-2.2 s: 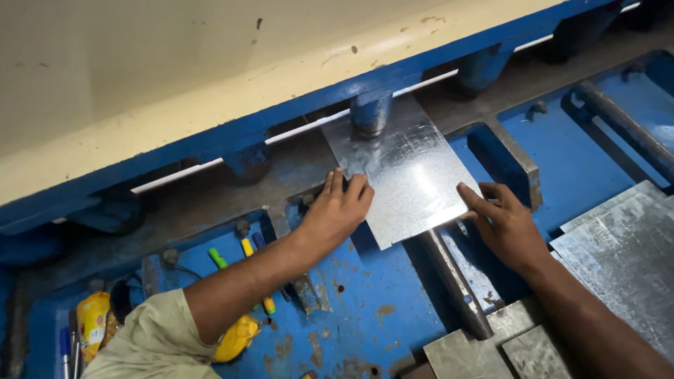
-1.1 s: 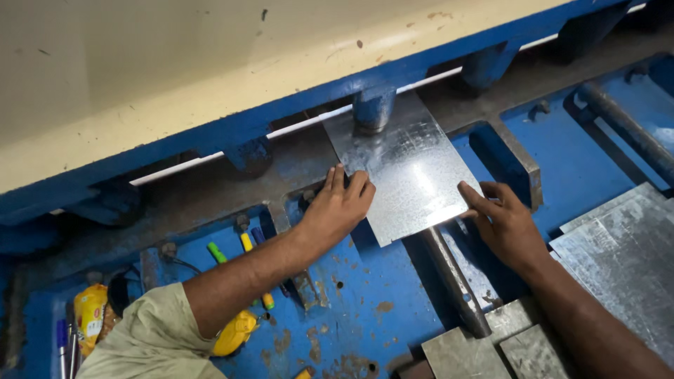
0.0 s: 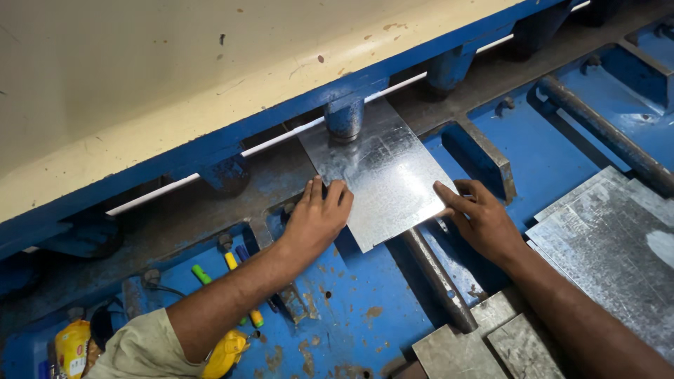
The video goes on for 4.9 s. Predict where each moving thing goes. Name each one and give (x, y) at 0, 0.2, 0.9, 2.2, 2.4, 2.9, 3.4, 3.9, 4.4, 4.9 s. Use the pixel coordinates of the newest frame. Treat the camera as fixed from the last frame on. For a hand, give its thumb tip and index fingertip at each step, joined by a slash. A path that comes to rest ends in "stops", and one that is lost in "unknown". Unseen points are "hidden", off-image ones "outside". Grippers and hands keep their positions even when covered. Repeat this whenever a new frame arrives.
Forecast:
small square metal sheet: (379, 175) (379, 175) (376, 173) (364, 171) hidden hidden hidden hidden hidden hidden
long galvanized metal strip: (617, 268) (617, 268) (617, 268) (617, 268) (617, 268) (617, 268) outside outside outside outside
left hand: (336, 200)/(336, 189) (336, 201)/(338, 186) (337, 200)/(339, 187) (371, 239)/(333, 195) (347, 204)/(348, 186) (436, 263)/(445, 248) (596, 199)/(581, 183) (608, 183)/(583, 172) (469, 161)/(448, 150) (387, 287)/(424, 261)
right hand: (446, 212)/(434, 185) (447, 212)/(434, 185) (444, 213)/(431, 185) (437, 200)/(421, 172) (398, 174)/(410, 158) outside outside outside outside (555, 318)/(578, 276)

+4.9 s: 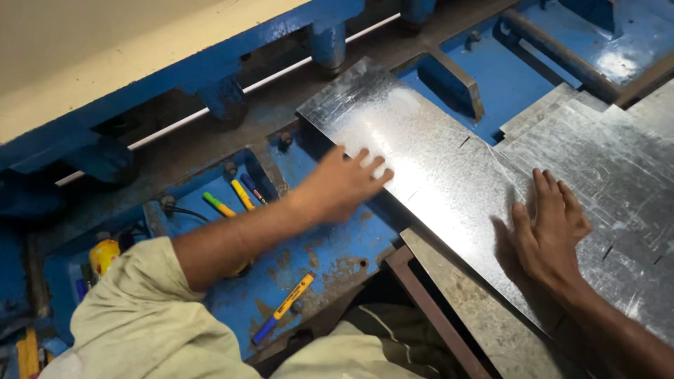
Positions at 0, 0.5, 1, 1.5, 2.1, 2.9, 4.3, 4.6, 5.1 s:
long galvanized metal strip: (490, 216) (457, 196) (450, 177) (466, 178) (454, 190) (437, 177) (413, 163) stops
left hand: (365, 194)/(394, 163) (347, 165)/(344, 163) (343, 161)/(348, 150) (358, 148)/(355, 140) (321, 116)/(321, 111) (368, 158)/(364, 156) (307, 115)/(305, 109) (307, 119)/(306, 112) (309, 118)/(307, 116)
right hand: (516, 208)/(537, 171) (483, 180)/(502, 147) (397, 97)/(411, 68) (372, 48)/(387, 23) (488, 117)/(489, 96) (462, 126)/(465, 118) (441, 127)/(434, 110) (443, 128)/(437, 112) (445, 131)/(439, 115)

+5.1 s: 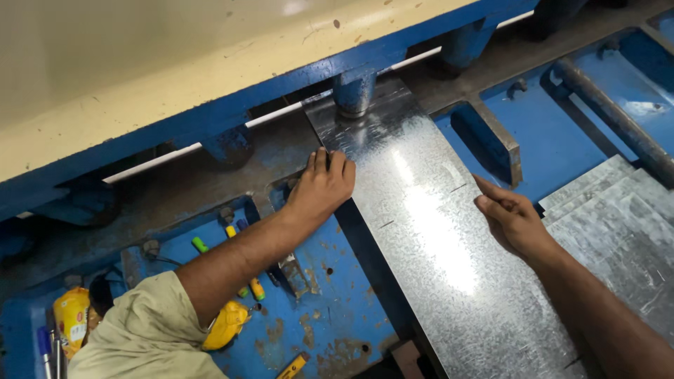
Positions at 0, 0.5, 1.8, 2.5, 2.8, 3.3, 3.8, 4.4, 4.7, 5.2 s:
long galvanized metal strip: (456, 255) (456, 257) (446, 248) (449, 253) (450, 250) (455, 250) (454, 252) (448, 247) (438, 236) (448, 240)
left hand: (339, 171)/(337, 170) (336, 172)/(336, 169) (334, 172)/(332, 168) (336, 173)/(334, 170) (336, 170)/(334, 167) (338, 168)/(335, 170) (333, 170)/(332, 168) (338, 171)/(333, 160) (339, 174)/(333, 165) (332, 175)/(338, 156)

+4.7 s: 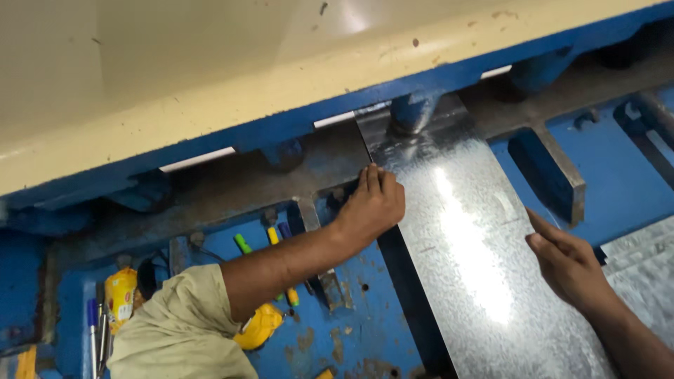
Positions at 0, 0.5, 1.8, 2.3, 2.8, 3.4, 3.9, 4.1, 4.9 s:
long galvanized metal strip: (484, 268) (495, 275) (488, 275) (488, 279) (488, 283) (498, 288) (492, 284) (485, 276) (483, 272)
left hand: (387, 191)/(381, 181) (380, 192)/(389, 173) (380, 193)/(385, 172) (378, 192)/(386, 174) (376, 190)/(382, 172) (378, 188)/(379, 174) (399, 217)/(407, 198) (396, 211)/(396, 201) (387, 202)/(390, 201)
right hand: (536, 238)/(529, 215) (539, 243)/(531, 218) (532, 238)/(523, 213) (536, 238)/(524, 213) (529, 234)/(519, 211) (547, 262)/(536, 248) (530, 131)/(528, 144) (535, 227)/(540, 193) (544, 274)/(538, 240)

